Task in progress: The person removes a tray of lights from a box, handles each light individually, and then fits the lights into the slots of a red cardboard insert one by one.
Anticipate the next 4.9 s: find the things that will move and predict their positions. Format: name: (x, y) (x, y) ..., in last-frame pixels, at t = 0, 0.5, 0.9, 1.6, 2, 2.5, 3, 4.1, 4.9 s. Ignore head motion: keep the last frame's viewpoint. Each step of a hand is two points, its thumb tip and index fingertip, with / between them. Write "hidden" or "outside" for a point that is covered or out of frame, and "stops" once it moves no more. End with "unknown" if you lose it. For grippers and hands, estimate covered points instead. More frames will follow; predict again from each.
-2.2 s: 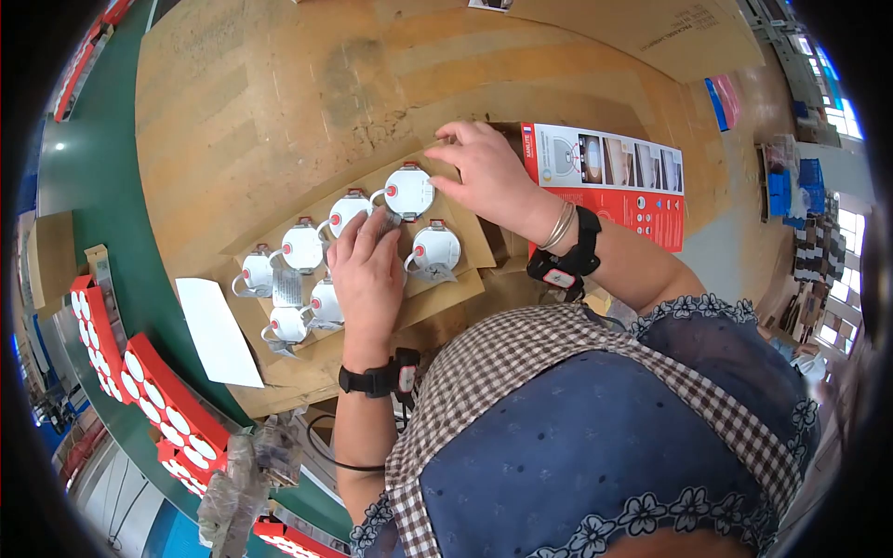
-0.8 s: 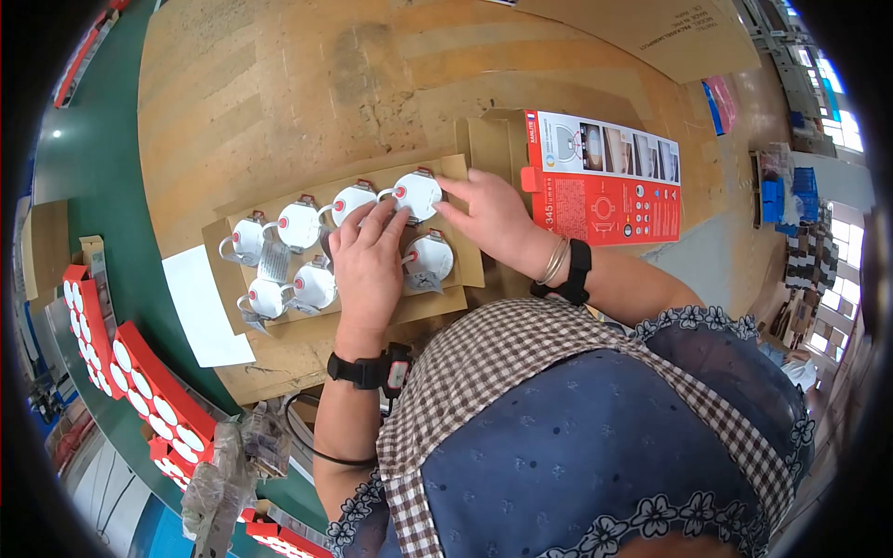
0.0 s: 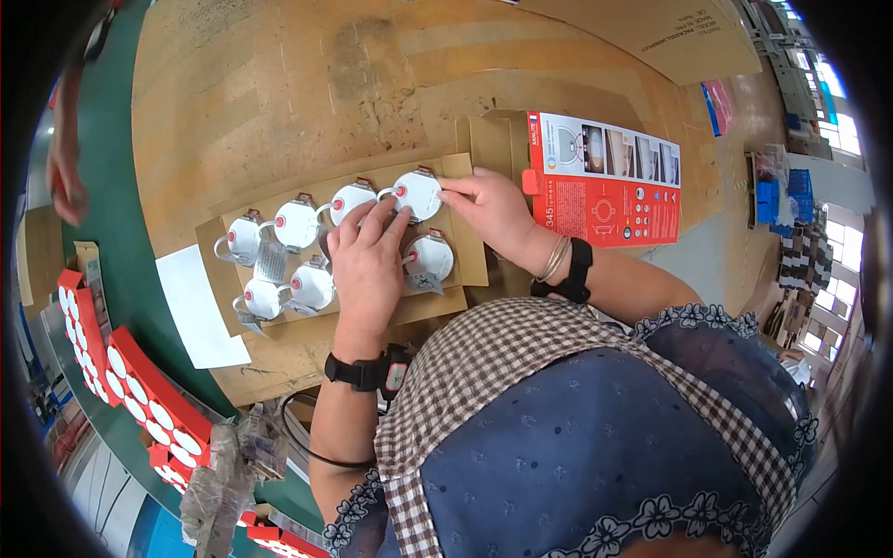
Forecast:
left hand: (389, 239)/(404, 211) (388, 241)/(405, 212) (388, 239)/(406, 211) (399, 249)/(398, 224) (393, 241)/(410, 213) (396, 238)/(413, 210) (394, 238)/(413, 210) (391, 242)/(409, 212) (421, 294)/(422, 273)
right hand: (442, 197)/(438, 185) (440, 200)/(436, 187) (439, 199)/(438, 187) (439, 207)/(437, 192) (448, 197)/(444, 190) (448, 207)/(448, 188) (447, 205)/(446, 187) (449, 196)/(444, 187) (464, 264)/(456, 241)

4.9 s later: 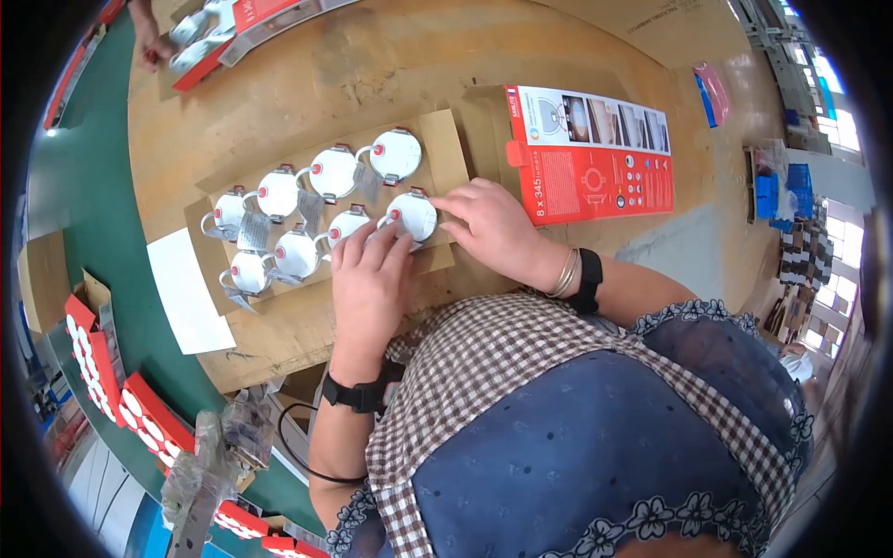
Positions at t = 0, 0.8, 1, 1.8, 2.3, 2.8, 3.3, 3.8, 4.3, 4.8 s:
left hand: (404, 260)/(403, 236) (408, 257)/(409, 236) (406, 257)/(409, 236) (299, 214)/(297, 190) (315, 210)/(312, 185) (322, 207)/(317, 185) (323, 204)/(320, 184) stops
right hand: (445, 225)/(435, 204) (439, 221)/(436, 215) (440, 220)/(435, 215) (343, 169)/(350, 144) (362, 172)/(358, 154) (358, 174)/(360, 161) (362, 173)/(363, 162) (361, 179)/(365, 163) stops

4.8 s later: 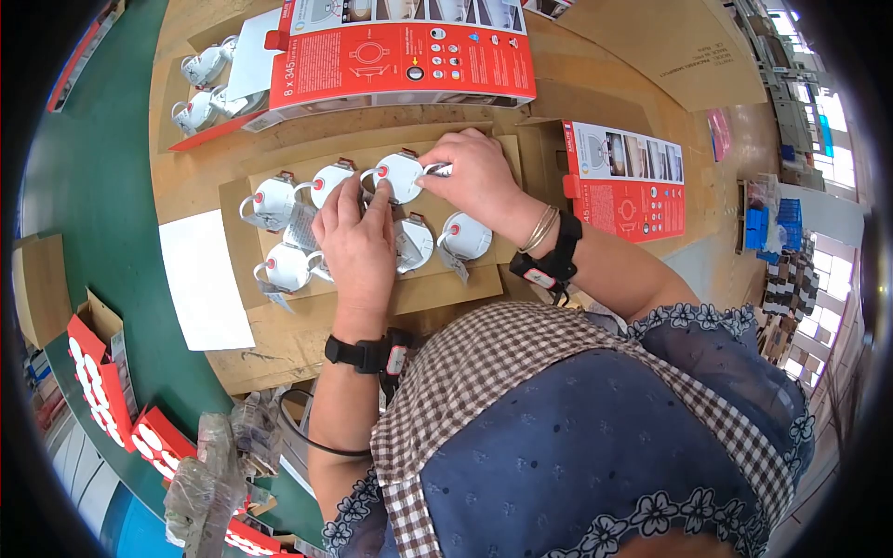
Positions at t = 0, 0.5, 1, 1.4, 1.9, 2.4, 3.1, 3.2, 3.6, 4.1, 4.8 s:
left hand: (383, 206)/(383, 185) (382, 216)/(379, 193) (412, 287)/(402, 263) (407, 278)/(404, 260) (409, 274)/(412, 257) (407, 273)/(412, 256) (403, 273)/(413, 255) (403, 274)/(413, 254) (402, 278)/(412, 255) (408, 282)/(410, 260) (309, 223)/(306, 198)
right hand: (420, 184)/(424, 167) (441, 176)/(443, 164) (434, 267)/(439, 239) (438, 251)/(438, 227) (436, 243)/(443, 234) (436, 239)/(443, 231) (434, 244)/(441, 231) (433, 243)/(440, 230) (434, 242)/(440, 231) (436, 222)/(443, 216) (355, 202)/(368, 165)

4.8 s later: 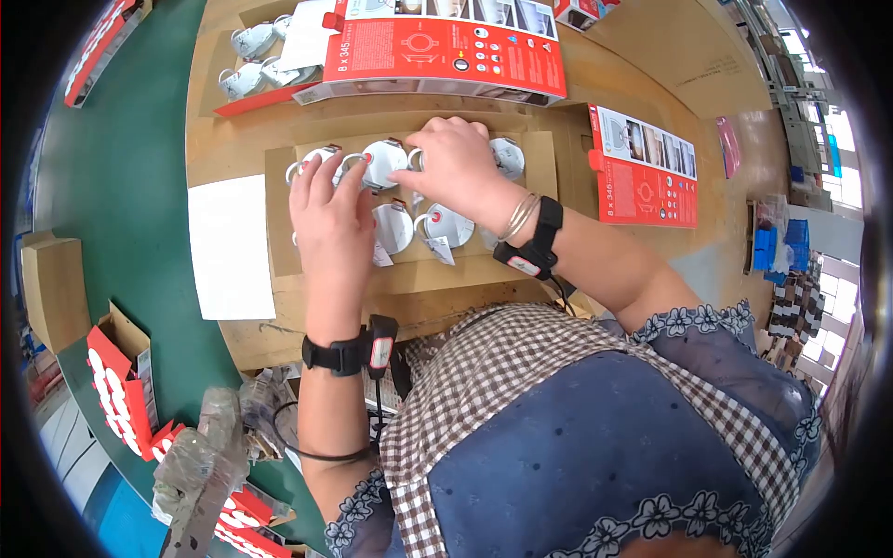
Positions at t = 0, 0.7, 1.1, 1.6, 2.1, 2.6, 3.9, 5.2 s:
left hand: (355, 189)/(357, 163) (370, 194)/(356, 166) (370, 189)/(358, 167) (367, 192)/(356, 170) (368, 193)/(355, 169) (367, 191)/(356, 169) (369, 189)/(357, 168) (376, 259)/(371, 233)
right hand: (399, 178)/(413, 146) (405, 174)/(406, 157) (404, 168)/(404, 156) (401, 171)/(403, 158) (399, 172)/(402, 159) (398, 172)/(403, 159) (399, 173)/(403, 156) (405, 245)/(409, 221)

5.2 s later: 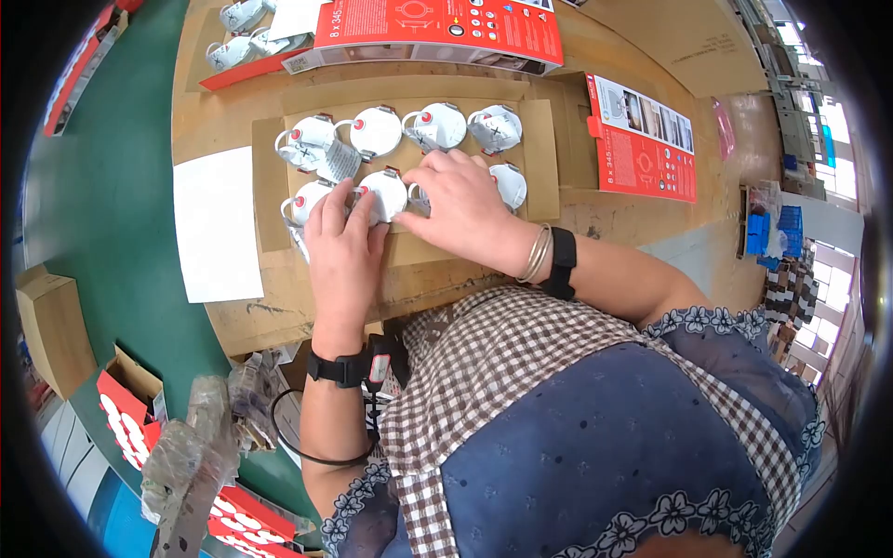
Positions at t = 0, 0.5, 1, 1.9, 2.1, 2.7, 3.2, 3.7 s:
left hand: (375, 229)/(370, 199) (378, 227)/(375, 200) (379, 228)/(376, 199) (377, 231)/(373, 203) (379, 237)/(372, 210) (306, 151)/(301, 129) (304, 190)/(299, 172) (310, 205)/(306, 189)
right hand: (407, 212)/(411, 186) (408, 200)/(413, 187) (403, 207)/(412, 191) (405, 201)/(411, 185) (412, 194)/(413, 182) (329, 131)/(346, 112) (347, 158)/(345, 137) (346, 170)/(342, 146)

